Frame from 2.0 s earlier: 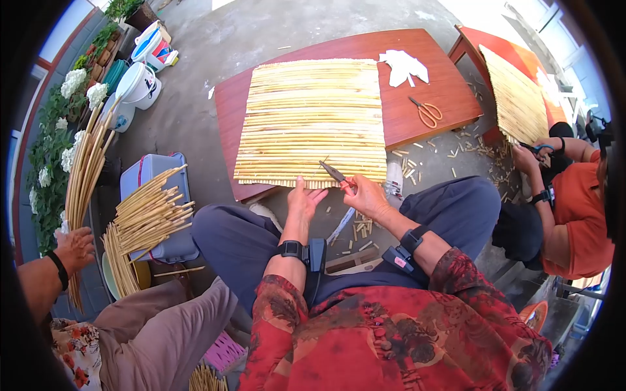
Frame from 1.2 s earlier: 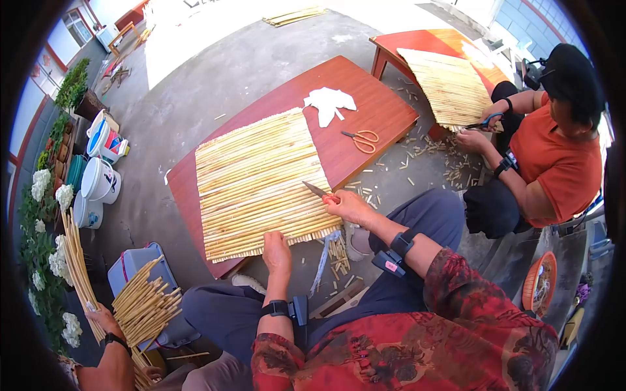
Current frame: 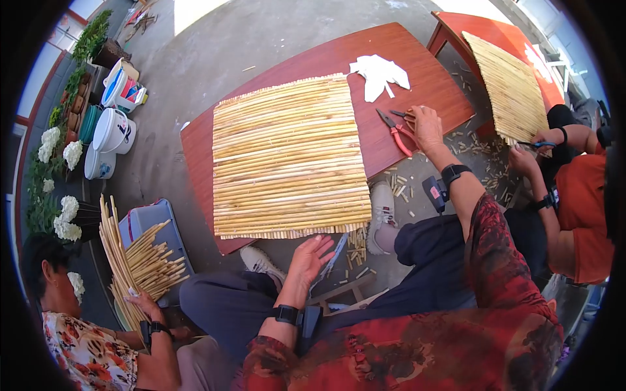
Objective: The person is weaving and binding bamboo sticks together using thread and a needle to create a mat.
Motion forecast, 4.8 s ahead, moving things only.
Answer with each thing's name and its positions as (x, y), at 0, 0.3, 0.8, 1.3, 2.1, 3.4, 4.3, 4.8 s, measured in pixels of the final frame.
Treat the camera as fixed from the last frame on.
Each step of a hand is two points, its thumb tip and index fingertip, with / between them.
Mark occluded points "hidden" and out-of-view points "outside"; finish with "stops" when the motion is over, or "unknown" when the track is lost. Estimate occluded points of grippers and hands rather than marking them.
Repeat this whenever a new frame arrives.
orange-handled scissors: (405, 117) (412, 114) (430, 97) (341, 215) (318, 240) (367, 140) (426, 126) (437, 127)
left hand: (319, 232)/(326, 231) (314, 232)/(316, 234) (301, 222)/(300, 224) (297, 229)/(297, 227) (295, 236)/(300, 236) (305, 243)/(308, 242) (305, 230)/(311, 228) (301, 268)/(301, 236)
right hand: (417, 116)/(417, 105) (418, 118)/(420, 113) (422, 103)/(422, 103) (329, 231)/(344, 225) (304, 248)/(315, 245) (367, 142)/(376, 133) (411, 112)/(412, 109) (315, 266)/(308, 260)

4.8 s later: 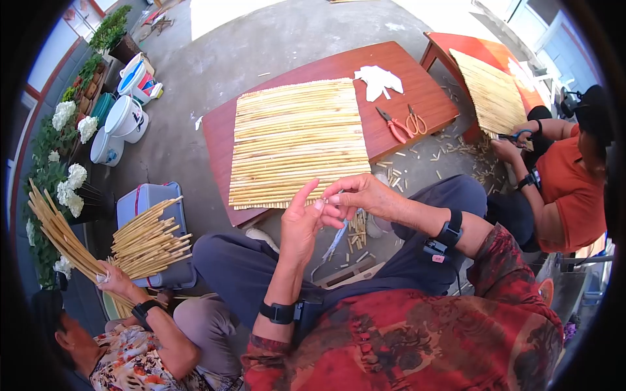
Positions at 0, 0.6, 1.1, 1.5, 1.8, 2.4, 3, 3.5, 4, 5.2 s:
blue-white thread ball: hidden hidden hidden (542, 296) (542, 296) (542, 296) (542, 289) (548, 294) (563, 301) (316, 180)
left hand: (321, 204)/(319, 184) (326, 237)/(330, 206) (283, 194)/(290, 188) (274, 177)/(279, 169) (267, 183)/(265, 173) (258, 207)/(257, 202) (250, 214)/(249, 210) (264, 214)/(258, 209) (277, 198)/(279, 191) (301, 193)/(308, 189)
right hand: (333, 202)/(326, 202) (349, 233)/(351, 232) (455, 237)/(447, 230) (501, 313)/(503, 309) (523, 315)/(526, 311) (539, 299)/(540, 296) (538, 293)/(544, 286) (544, 291)/(549, 292) (559, 295)/(558, 296) (315, 168)/(306, 178)

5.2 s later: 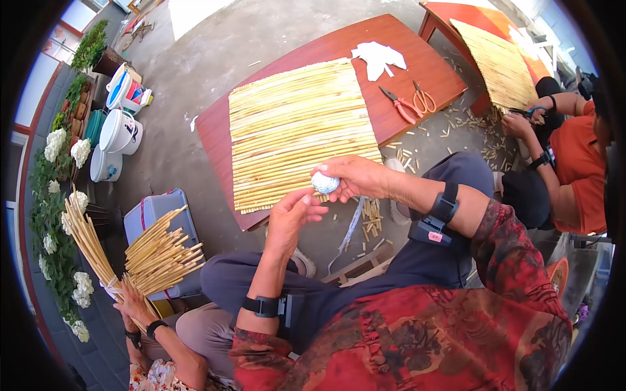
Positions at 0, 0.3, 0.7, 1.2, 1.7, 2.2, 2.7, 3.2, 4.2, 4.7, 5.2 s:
blue-white thread ball: (325, 181) (326, 186) (317, 184) (308, 182) (302, 180) (295, 183) (295, 184) (296, 187) (305, 192) (299, 191) (280, 184)
left hand: (309, 195)/(316, 187) (325, 191)/(329, 180) (323, 201)/(312, 174) (313, 201)/(302, 171) (307, 196)/(297, 172) (298, 193)/(289, 172) (299, 194)/(289, 173) (300, 195)/(290, 175) (296, 198)/(301, 177) (296, 196)/(292, 182) (266, 189)/(273, 176)
right hand: (322, 167)/(313, 177) (331, 175)/(322, 174) (331, 183)/(329, 180) (320, 185)/(317, 172) (315, 189)/(303, 170) (314, 188)/(311, 180) (319, 184)/(317, 176) (320, 186)/(318, 180) (329, 132)/(326, 136) (358, 90)/(355, 95) (370, 94)/(369, 98)

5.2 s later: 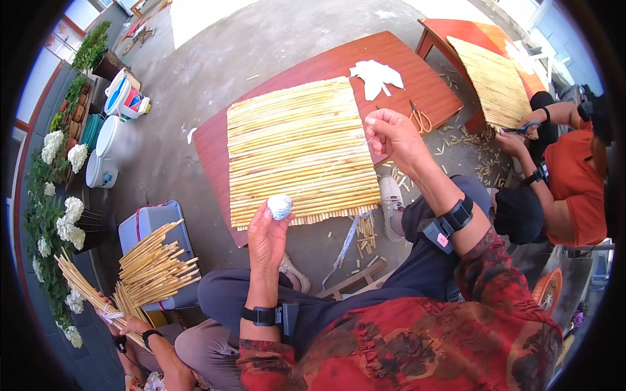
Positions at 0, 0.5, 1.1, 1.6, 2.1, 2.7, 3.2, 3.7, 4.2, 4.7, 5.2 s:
blue-white thread ball: (280, 206) (312, 208) (320, 167) (325, 160) (352, 170) (350, 195) (390, 151) (381, 127) stops
left hand: (266, 211)/(273, 198) (294, 204)/(305, 198) (302, 221)/(316, 208) (327, 182)/(322, 175) (273, 159)/(294, 158) (130, 193)/(136, 172) (168, 167)/(183, 159) (226, 156)/(235, 159) (256, 150)/(261, 149) (299, 173)/(305, 176) (280, 162)/(280, 159)
right hand: (371, 121)/(369, 124) (316, 215)/(299, 185) (318, 166)/(308, 157) (325, 162)/(313, 148) (342, 152)/(331, 163) (343, 178)/(336, 192) (378, 139)/(378, 136) (383, 131)/(378, 120) (368, 108)/(365, 96) (306, 176)/(301, 165) (317, 171)/(317, 169)

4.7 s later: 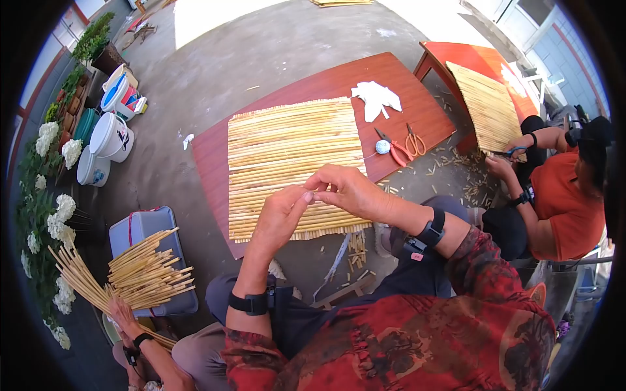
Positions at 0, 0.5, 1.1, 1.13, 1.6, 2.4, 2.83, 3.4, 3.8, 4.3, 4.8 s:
large metal needle: hidden hidden (294, 192) (295, 192) (294, 187) (292, 178) (300, 168) (310, 155) (305, 168) (299, 187) (292, 208)
left hand: (310, 196)/(313, 198) (289, 182)/(288, 178) (281, 179)/(291, 163) (284, 180)/(293, 163) (285, 183)/(295, 163) (275, 194)/(284, 179) (272, 200)/(279, 183) (258, 206)/(266, 187) (264, 201)/(258, 179) (303, 214)/(302, 209) (311, 258)/(307, 250)
right hand: (316, 199)/(311, 188) (326, 194)/(326, 193) (305, 176)/(300, 180) (301, 180)/(299, 184) (294, 184)/(292, 189) (299, 185)/(297, 187) (293, 191)/(290, 196) (315, 162)/(315, 163) (304, 195)/(307, 191) (304, 195)/(306, 194) (306, 216)/(301, 222)

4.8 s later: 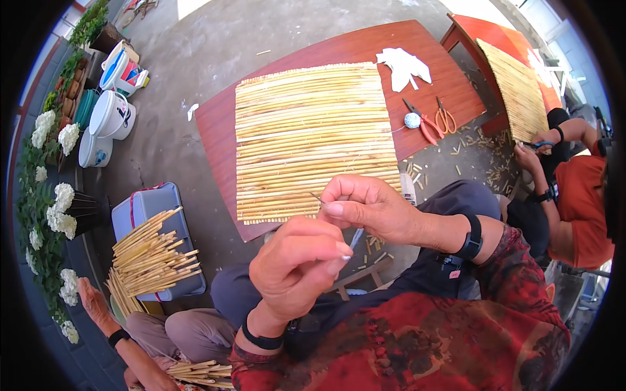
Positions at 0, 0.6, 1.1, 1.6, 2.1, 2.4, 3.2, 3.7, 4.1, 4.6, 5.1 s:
large metal needle: (319, 198) (391, 271) (418, 206) (387, 193) (361, 183) (344, 161) (376, 202) (404, 241) (403, 244) (402, 233) (418, 249)
left hand: (347, 273)/(344, 266) (381, 363)/(374, 363) (392, 345)/(387, 352) (363, 357)/(338, 356) (371, 288)/(367, 281) (347, 230)/(345, 220) (413, 325)/(411, 320) (389, 326)/(395, 336) (401, 319)/(402, 331) (403, 327)/(400, 336) (382, 319)/(388, 321)
right hand: (339, 211)/(330, 217) (395, 267)/(378, 260) (420, 234)/(398, 222) (426, 253)/(399, 262) (377, 187)/(356, 196) (364, 170)/(351, 179) (410, 227)/(386, 231) (414, 237)/(387, 237) (413, 240)/(386, 237) (417, 214)/(387, 229) (394, 214)/(372, 221)

